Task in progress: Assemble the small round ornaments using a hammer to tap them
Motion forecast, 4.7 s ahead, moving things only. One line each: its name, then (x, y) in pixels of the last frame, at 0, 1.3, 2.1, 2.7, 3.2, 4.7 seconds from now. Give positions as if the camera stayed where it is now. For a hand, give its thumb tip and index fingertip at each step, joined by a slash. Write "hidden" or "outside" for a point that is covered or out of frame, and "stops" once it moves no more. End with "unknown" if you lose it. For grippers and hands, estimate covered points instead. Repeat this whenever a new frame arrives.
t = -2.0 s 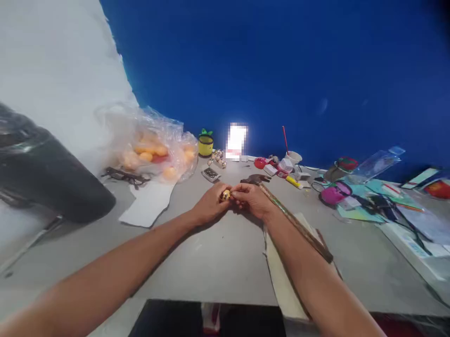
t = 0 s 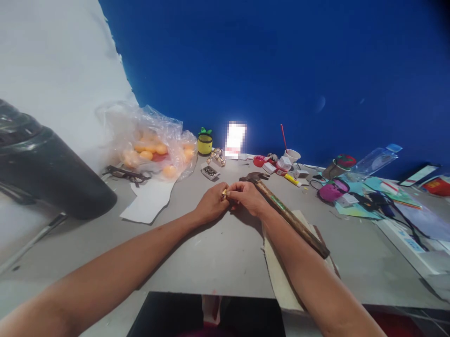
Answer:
small round yellow ornament: (225, 194) (220, 187) (219, 185) (220, 185) (221, 190) (222, 189)
claw hammer with wooden handle: (284, 211) (283, 208) (276, 197) (277, 194) (278, 193) (287, 213)
left hand: (230, 200)/(226, 199) (228, 193)/(225, 182) (225, 193)/(226, 186) (225, 194)/(226, 185) (226, 196)/(227, 188) (229, 195)/(225, 175)
right hand: (225, 195)/(227, 195) (254, 185)/(260, 184) (242, 176)/(245, 168) (242, 175)/(244, 168) (239, 177)/(241, 171) (242, 180)/(242, 177)

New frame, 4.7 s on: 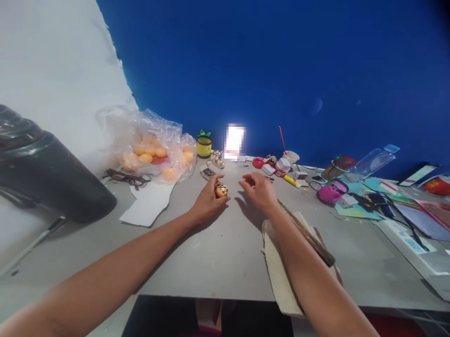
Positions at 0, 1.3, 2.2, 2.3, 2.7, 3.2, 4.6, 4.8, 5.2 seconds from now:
left hand: (228, 198)/(224, 177) (232, 190)/(230, 187) (228, 192)/(229, 188) (227, 193)/(230, 189) (229, 197)/(232, 193) (228, 198)/(228, 195) (225, 184)/(222, 189) stops
right hand: (242, 182)/(242, 179) (228, 194)/(224, 184) (237, 180)/(239, 183) (242, 175)/(244, 178) (214, 170)/(214, 173) (211, 174)/(209, 173) (226, 188)/(227, 190) stops

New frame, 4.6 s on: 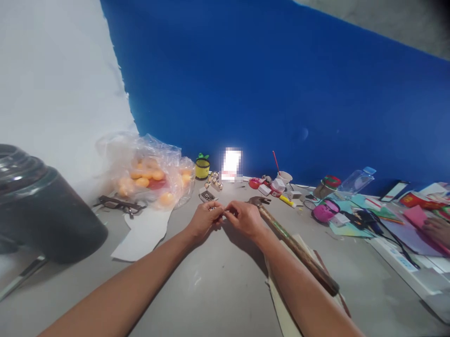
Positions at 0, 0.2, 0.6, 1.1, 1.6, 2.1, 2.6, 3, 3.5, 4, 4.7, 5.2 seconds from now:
left hand: (227, 209)/(223, 214) (227, 212)/(223, 215) (228, 209)/(223, 215) (229, 209)/(223, 215) (226, 211)/(222, 213) (226, 212)/(222, 213) (226, 214)/(222, 203) (230, 218)/(226, 206) (231, 214)/(225, 203) (231, 215)/(226, 201) (233, 217)/(229, 205) (232, 215)/(226, 205)
right hand: (226, 213)/(227, 215) (225, 213)/(226, 215) (226, 212)/(226, 214) (226, 212)/(224, 213) (225, 212)/(220, 211) (224, 210)/(220, 210) (231, 205)/(233, 201) (230, 208)/(232, 208) (234, 204)/(235, 206) stops

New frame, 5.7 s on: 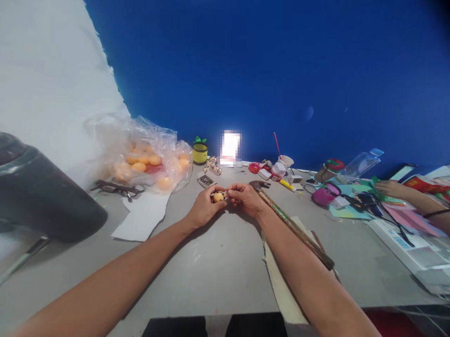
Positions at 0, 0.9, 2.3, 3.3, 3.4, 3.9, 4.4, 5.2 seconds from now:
left hand: (228, 203)/(226, 193) (230, 202)/(227, 197) (222, 204)/(225, 201) (227, 203)/(227, 198) (228, 203)/(228, 197) (229, 205)/(229, 198) (228, 203)/(230, 200) (222, 195)/(220, 202)
right hand: (227, 193)/(228, 192) (223, 200)/(225, 199) (223, 200)/(224, 201) (220, 193)/(223, 196) (219, 195)/(223, 197) (220, 188)/(225, 197) (219, 192)/(225, 199) (221, 195)/(227, 205)

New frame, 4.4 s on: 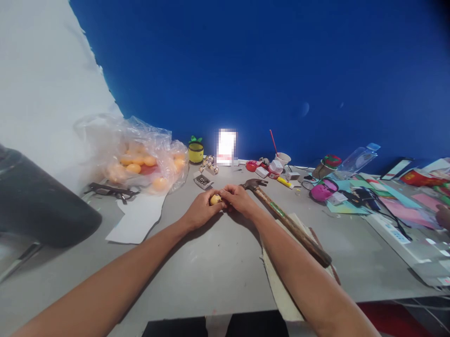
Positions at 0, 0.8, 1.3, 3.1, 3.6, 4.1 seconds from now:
claw hammer with wooden handle: (281, 215) (281, 215) (282, 215) (266, 198) (263, 202) (264, 198)
left hand: (224, 203)/(226, 199) (218, 195)/(217, 201) (216, 201)/(218, 203) (220, 198)/(218, 189) stops
right hand: (215, 191)/(222, 198) (217, 195)/(223, 205) (240, 187)/(244, 182) (231, 182)/(233, 177) (224, 187)/(228, 183) (228, 184)/(232, 180)

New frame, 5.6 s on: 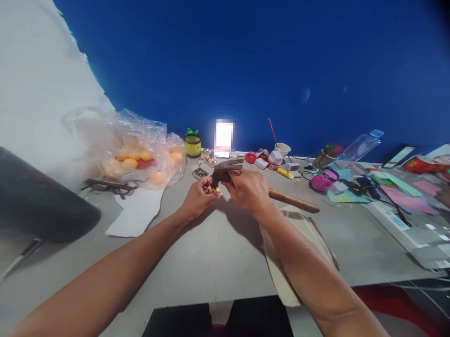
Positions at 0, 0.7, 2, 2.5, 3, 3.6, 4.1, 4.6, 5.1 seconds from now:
small round yellow ornament: (212, 189) (213, 189) (215, 185) (219, 186) (223, 198) (223, 200) (224, 200) (219, 199) (222, 194)
claw hammer with wooden handle: (266, 192) (275, 206) (247, 178) stops
left hand: (220, 194)/(216, 188) (221, 195)/(218, 189) (223, 193)/(218, 181) (225, 190)/(220, 188) (228, 202)/(224, 203) (227, 203)/(224, 198) (227, 201)/(223, 199) (226, 203)/(223, 200) (226, 197)/(222, 197)
right hand: (225, 181)/(225, 177) (238, 181)/(241, 176) (215, 187)/(211, 186) (220, 180)/(220, 185) (216, 179)/(214, 183) (202, 171)/(199, 170) (200, 173)/(198, 171) (199, 173)/(198, 170) (205, 164)/(204, 166)

